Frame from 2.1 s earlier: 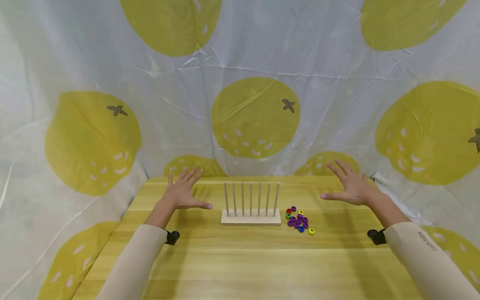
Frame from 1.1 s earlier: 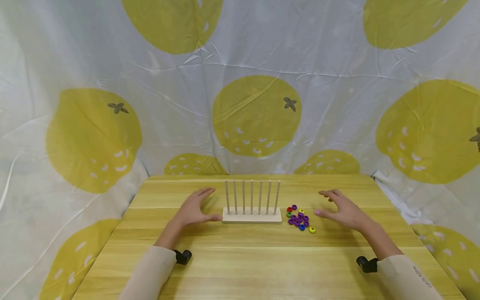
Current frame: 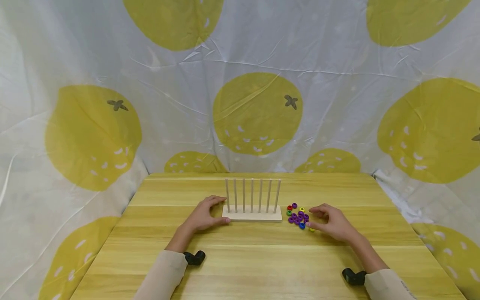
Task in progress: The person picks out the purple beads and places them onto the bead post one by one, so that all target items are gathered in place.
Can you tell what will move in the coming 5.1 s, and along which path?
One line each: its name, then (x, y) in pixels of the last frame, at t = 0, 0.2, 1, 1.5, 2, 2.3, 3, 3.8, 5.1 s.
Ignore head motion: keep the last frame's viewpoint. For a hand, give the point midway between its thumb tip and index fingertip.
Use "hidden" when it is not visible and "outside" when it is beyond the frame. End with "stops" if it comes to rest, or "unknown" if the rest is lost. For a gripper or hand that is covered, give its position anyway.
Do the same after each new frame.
purple bead: (307, 221) (307, 221) (307, 222) (307, 221) (307, 216) (306, 211) (299, 196) (285, 180) (237, 175)
right hand: (304, 219) (303, 222) (302, 224) (303, 223) (303, 219) (301, 214) (294, 199) (280, 183) (231, 179)

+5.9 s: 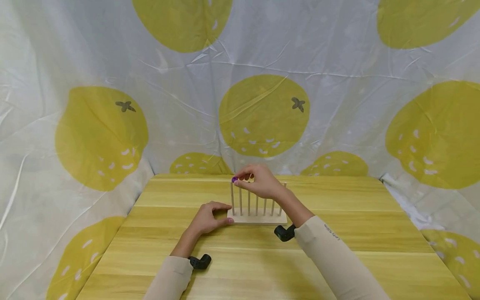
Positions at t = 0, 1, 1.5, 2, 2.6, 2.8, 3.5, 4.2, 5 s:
purple bead: (235, 179) (233, 214) stops
right hand: (229, 183) (227, 185) (241, 180) (266, 177) (294, 188) (298, 192) (309, 208) (308, 217) (306, 222)

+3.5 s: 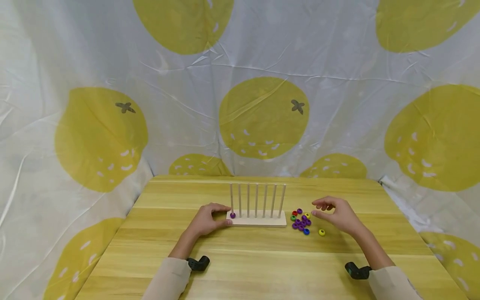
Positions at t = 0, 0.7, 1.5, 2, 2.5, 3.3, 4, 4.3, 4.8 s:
purple bead: (308, 223) (308, 223) (309, 221) (308, 221) (309, 221) (311, 219) (306, 203) (301, 194) (292, 184)
right hand: (308, 209) (307, 219) (306, 224) (305, 225) (305, 225) (306, 222) (301, 207) (297, 198) (288, 188)

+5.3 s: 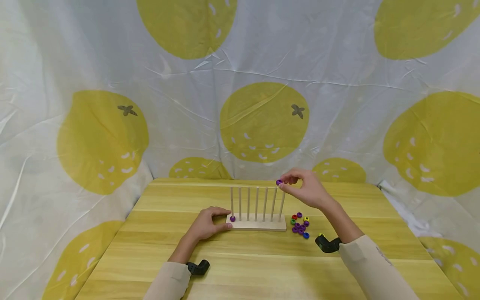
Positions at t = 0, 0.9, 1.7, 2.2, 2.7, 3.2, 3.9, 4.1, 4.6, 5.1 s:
purple bead: (279, 182) (251, 180) (233, 184) (231, 185) (233, 215) stops
right hand: (275, 185) (246, 184) (227, 188) (226, 189) (228, 187) (238, 185) (273, 183) (281, 184) (295, 196) (304, 210)

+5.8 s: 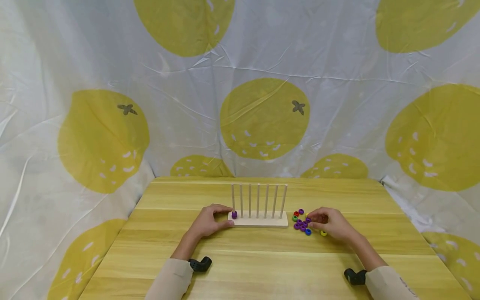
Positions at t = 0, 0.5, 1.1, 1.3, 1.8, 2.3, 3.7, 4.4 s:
purple bead: (308, 220) (312, 222) (312, 222) (313, 221) (312, 210) (306, 194) (263, 177) (241, 180)
right hand: (305, 222) (307, 224) (307, 226) (308, 224) (307, 213) (301, 198) (257, 182) (234, 183)

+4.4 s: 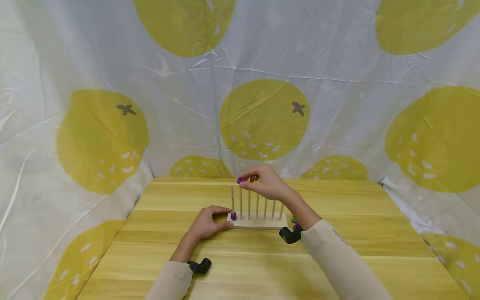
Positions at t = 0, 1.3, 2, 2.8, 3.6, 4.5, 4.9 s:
purple bead: (240, 181) (233, 212) stops
right hand: (234, 184) (226, 186) (240, 185) (281, 189) (302, 214) (303, 226) (302, 227)

